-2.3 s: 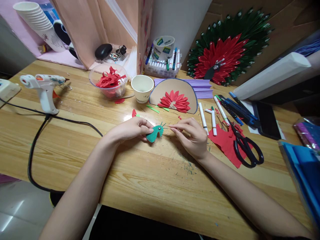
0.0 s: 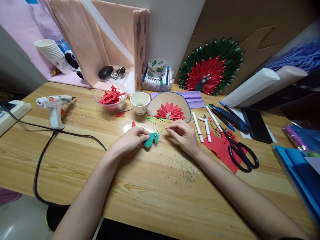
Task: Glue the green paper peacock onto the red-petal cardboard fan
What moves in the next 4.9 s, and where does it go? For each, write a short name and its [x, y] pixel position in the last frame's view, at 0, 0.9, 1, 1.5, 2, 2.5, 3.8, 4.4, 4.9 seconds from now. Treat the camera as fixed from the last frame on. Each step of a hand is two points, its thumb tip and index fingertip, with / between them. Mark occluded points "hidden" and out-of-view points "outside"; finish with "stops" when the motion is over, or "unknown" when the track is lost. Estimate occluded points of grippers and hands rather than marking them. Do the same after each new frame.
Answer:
green paper peacock: [151, 139] [152, 141] [152, 142] [151, 143] [151, 143] [151, 143] [147, 144] [144, 142] [143, 141]
left hand: [152, 137]/[154, 140] [152, 138]/[155, 141] [153, 139]/[155, 143] [154, 140]/[154, 144] [154, 140]/[155, 145] [154, 140]/[155, 145] [147, 139]/[146, 139] [144, 137]/[144, 140] [143, 136]/[143, 139]
right hand: [168, 129]/[167, 129] [168, 133]/[167, 133] [168, 133]/[167, 133] [163, 138]/[163, 138] [163, 139]/[162, 139] [168, 137]/[163, 138] [161, 139]/[160, 139] stops

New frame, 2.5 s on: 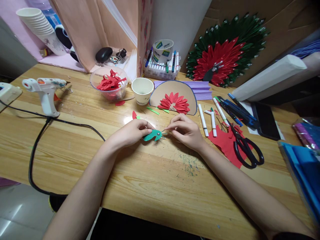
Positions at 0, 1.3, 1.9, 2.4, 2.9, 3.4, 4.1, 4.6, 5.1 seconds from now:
green paper peacock: [153, 135] [148, 136] [145, 133] [144, 132] [144, 132] [144, 133] [152, 131] [154, 130] [155, 129]
left hand: [156, 132]/[156, 138] [148, 131]/[148, 131] [145, 129]/[145, 132] [144, 128]/[144, 131] [143, 128]/[143, 131] [144, 128]/[143, 131] [157, 131]/[156, 134] [156, 127]/[156, 131] [155, 126]/[156, 127]
right hand: [171, 129]/[166, 130] [164, 131]/[162, 131] [163, 129]/[162, 130] [162, 131]/[161, 131] [161, 131]/[161, 131] [160, 130]/[160, 132] [173, 126]/[171, 127] [173, 118]/[173, 119] [170, 123]/[172, 125]

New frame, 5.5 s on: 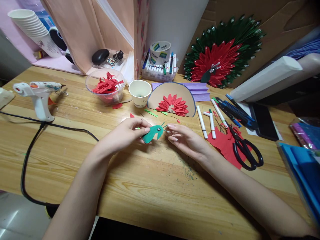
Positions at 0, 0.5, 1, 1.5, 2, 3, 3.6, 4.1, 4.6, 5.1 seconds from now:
left hand: [153, 130]/[154, 131] [154, 130]/[154, 131] [154, 130]/[154, 132] [154, 131]/[154, 134] [154, 131]/[153, 134] [154, 131]/[154, 133] [149, 128]/[149, 130] [146, 129]/[146, 132] stops
right hand: [168, 127]/[171, 129] [169, 126]/[172, 129] [170, 125]/[170, 125] [170, 126]/[171, 126] [171, 128]/[169, 127] [174, 129]/[165, 128] [183, 113]/[180, 107] [164, 114]/[164, 116] [163, 114]/[164, 116] [161, 114]/[162, 116]

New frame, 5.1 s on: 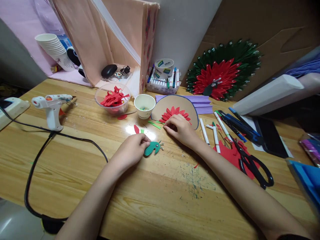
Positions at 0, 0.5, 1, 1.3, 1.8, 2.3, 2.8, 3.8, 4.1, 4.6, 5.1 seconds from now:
right hand: [165, 126]/[166, 129] [164, 127]/[164, 128] [163, 126]/[163, 128] [165, 138]/[164, 138] [163, 141]/[162, 142] [163, 142]/[162, 142] [163, 141]/[163, 143] [163, 141]/[162, 142] [164, 141]/[162, 142] [163, 140]/[161, 144] [163, 137]/[163, 138]

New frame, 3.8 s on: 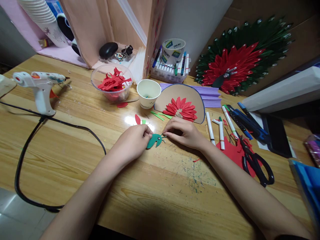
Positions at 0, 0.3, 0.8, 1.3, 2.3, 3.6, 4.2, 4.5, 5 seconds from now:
green paper peacock: [154, 141] [154, 140] [154, 140] [153, 140] [158, 115] [162, 125] [163, 125] [163, 125] [165, 125]
left hand: [150, 134]/[152, 137] [151, 134]/[152, 138] [151, 134]/[152, 138] [152, 134]/[152, 137] [158, 111]/[153, 111] [163, 122]/[159, 120] [162, 122]/[159, 121] [161, 123]/[159, 122] [165, 123]/[161, 121]
right hand: [166, 134]/[165, 134] [166, 133]/[164, 134] [166, 132]/[163, 136] [166, 129]/[165, 130] [176, 113]/[170, 118] [175, 114]/[172, 114] [180, 109]/[177, 112] [199, 98]/[197, 101] [188, 111]/[181, 108]

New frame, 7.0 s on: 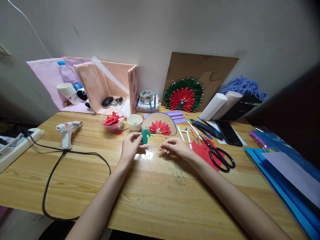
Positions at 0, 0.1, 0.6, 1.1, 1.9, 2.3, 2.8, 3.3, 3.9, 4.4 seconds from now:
green paper peacock: [146, 136] [146, 135] [150, 136] [154, 144] [156, 148] [156, 149] [157, 153] stops
left hand: [144, 135]/[143, 135] [145, 135]/[143, 135] [149, 136]/[147, 137] [154, 139]/[152, 140] [155, 142]/[155, 142] [153, 139]/[154, 140] [154, 142]/[152, 144] [155, 142]/[154, 142] [157, 143]/[155, 140] [158, 144]/[157, 144]
right hand: [161, 145]/[161, 148] [160, 148]/[162, 148] [160, 139]/[157, 139] [157, 142]/[157, 145] [159, 140]/[158, 138] [157, 144]/[158, 145] [158, 150]/[158, 151] stops

